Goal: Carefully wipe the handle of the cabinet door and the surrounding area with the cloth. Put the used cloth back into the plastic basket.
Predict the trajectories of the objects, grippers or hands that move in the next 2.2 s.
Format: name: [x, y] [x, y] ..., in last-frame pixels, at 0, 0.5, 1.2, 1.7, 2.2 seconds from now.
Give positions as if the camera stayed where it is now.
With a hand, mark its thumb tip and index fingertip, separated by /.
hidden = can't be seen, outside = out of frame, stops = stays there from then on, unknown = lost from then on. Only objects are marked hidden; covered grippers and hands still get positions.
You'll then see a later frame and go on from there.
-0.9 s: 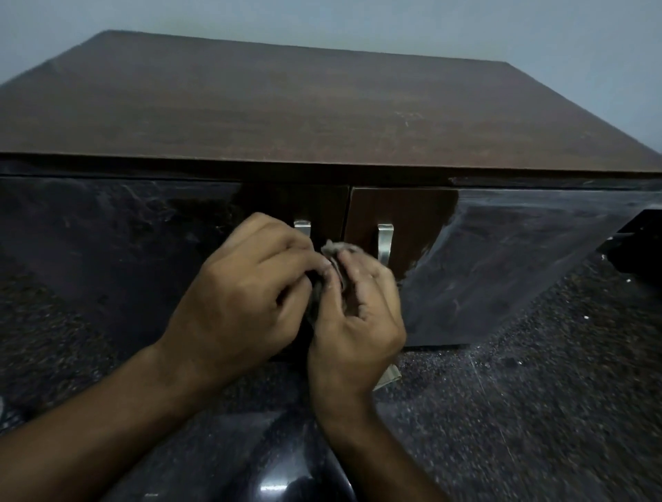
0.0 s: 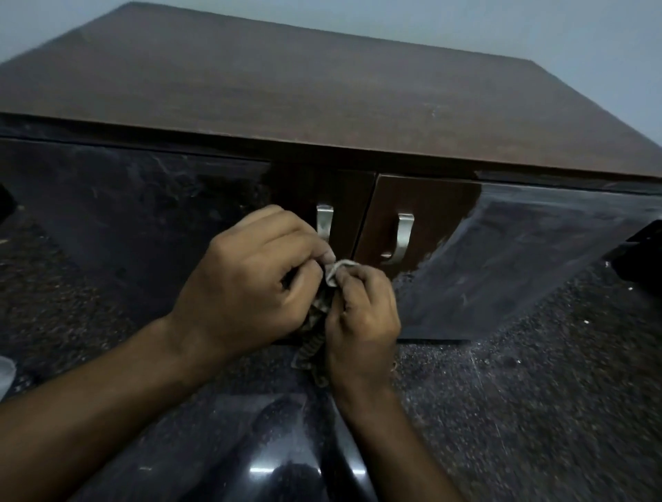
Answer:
striped cleaning cloth: [322, 305] [359, 321] [370, 334] [343, 322] outside
left hand: [306, 237]/[319, 253] [347, 348]/[317, 334] [330, 312]/[366, 312] [295, 337]/[307, 290] outside
right hand: [348, 286]/[344, 270] [385, 256]/[400, 247] [385, 328]/[362, 328] [353, 303]/[321, 296] outside

